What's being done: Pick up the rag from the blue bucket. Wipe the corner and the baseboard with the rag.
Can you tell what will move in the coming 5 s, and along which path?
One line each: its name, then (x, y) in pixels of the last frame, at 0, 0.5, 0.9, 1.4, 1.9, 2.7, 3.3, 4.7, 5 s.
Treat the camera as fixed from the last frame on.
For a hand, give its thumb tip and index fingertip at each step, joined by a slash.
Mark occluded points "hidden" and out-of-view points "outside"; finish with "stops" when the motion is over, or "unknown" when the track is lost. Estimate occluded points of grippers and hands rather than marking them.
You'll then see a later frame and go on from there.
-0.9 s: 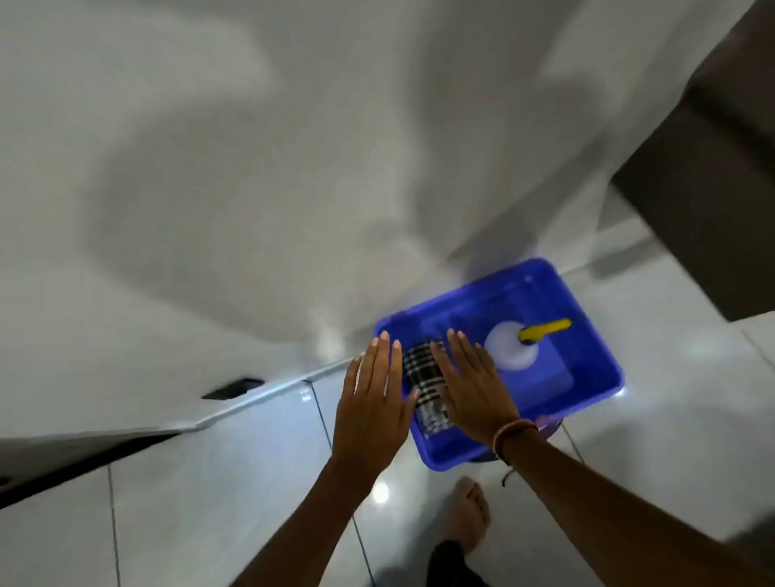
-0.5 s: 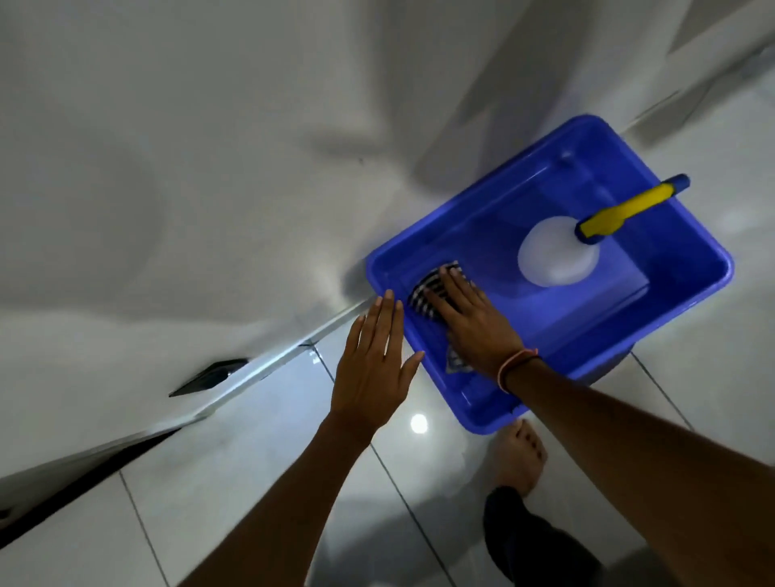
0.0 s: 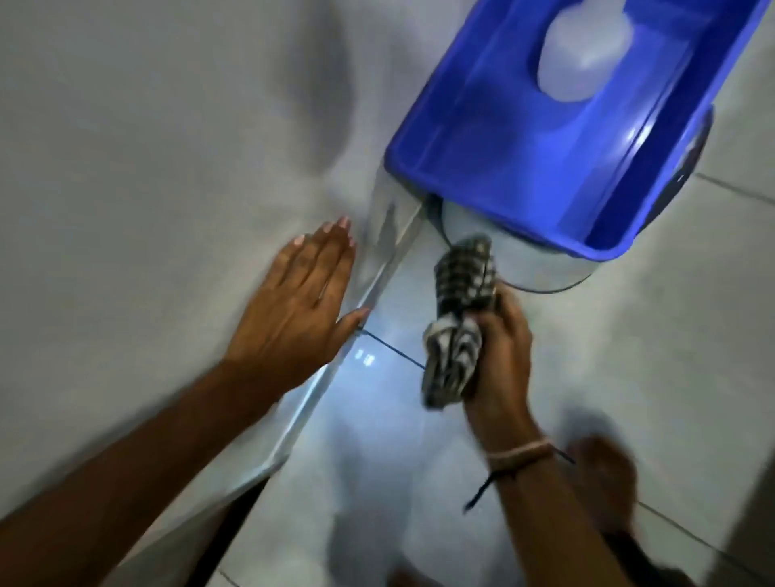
black and white checkered rag: (458, 321) (412, 284) (389, 279) (377, 298) (367, 324) (400, 267) (397, 271) (306, 436) (317, 415)
left hand: (357, 299)/(328, 246) (359, 273)/(380, 222) (356, 274)/(379, 221) (356, 269)/(385, 223) (358, 277)/(381, 228) (332, 299)/(347, 257) (336, 305)/(349, 261) (270, 413)/(240, 376) (266, 410)/(237, 377)
right hand: (468, 316)/(466, 281) (431, 266)/(425, 257) (391, 275)/(405, 253) (375, 280)/(397, 267) (353, 317)/(383, 293) (402, 239)/(417, 228) (398, 244)/(412, 234) (269, 496)/(314, 408) (285, 453)/(332, 379)

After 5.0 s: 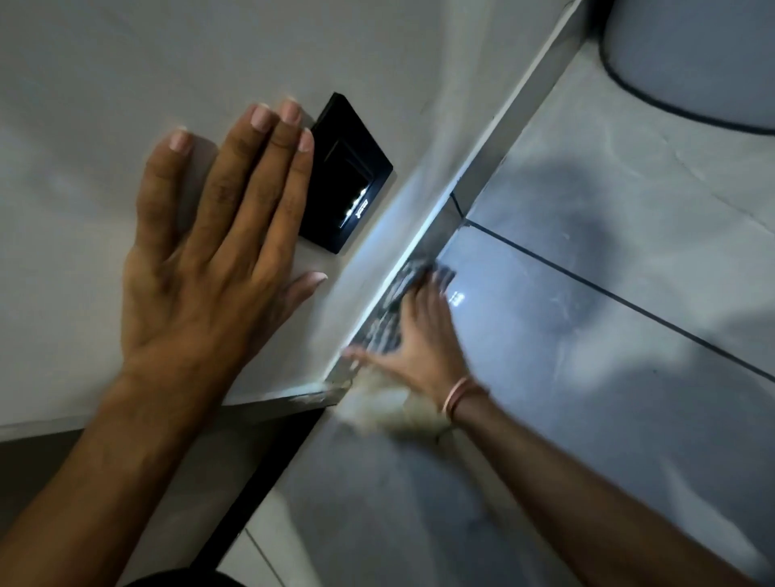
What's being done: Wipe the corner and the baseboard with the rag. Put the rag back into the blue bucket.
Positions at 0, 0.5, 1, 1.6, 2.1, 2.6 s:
black and white checkered rag: (392, 315) (405, 293) (394, 321) (382, 288) hidden hidden
left hand: (319, 249)/(271, 123) (334, 232)/(282, 115) (366, 242)/(287, 104) (372, 8)/outside unknown
right hand: (342, 355)/(414, 274) (357, 314)/(425, 251) (352, 365)/(400, 279) (392, 270)/(416, 250) unknown

